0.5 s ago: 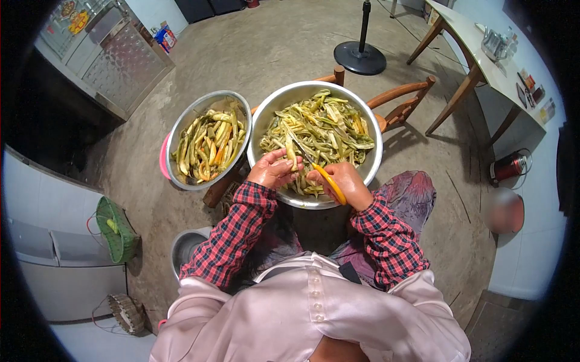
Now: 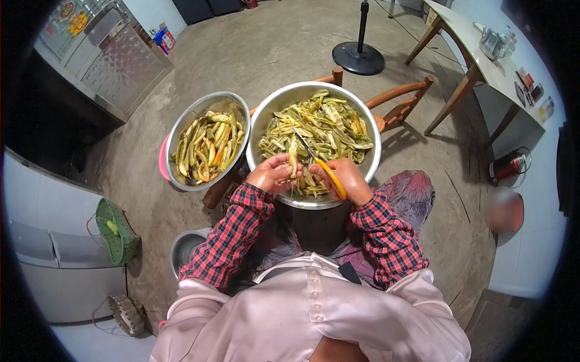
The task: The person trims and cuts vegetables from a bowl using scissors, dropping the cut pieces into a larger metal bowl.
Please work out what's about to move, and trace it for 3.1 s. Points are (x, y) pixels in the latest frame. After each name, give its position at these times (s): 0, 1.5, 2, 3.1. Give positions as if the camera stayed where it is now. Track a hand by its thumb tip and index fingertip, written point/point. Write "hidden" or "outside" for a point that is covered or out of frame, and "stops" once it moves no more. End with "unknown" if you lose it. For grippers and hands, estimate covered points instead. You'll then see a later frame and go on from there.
scissors with orange and red handles: (320, 163) (308, 161) (310, 161) (311, 165)
pale yellow-green pepper: (293, 158) (280, 131) (280, 132) (291, 150)
left hand: (290, 167)/(290, 156) (289, 150)/(282, 140) (290, 149)/(284, 140) (295, 162)/(290, 153)
right hand: (311, 169)/(322, 179) (297, 190)/(320, 157) (297, 190)/(321, 158) (311, 174)/(326, 171)

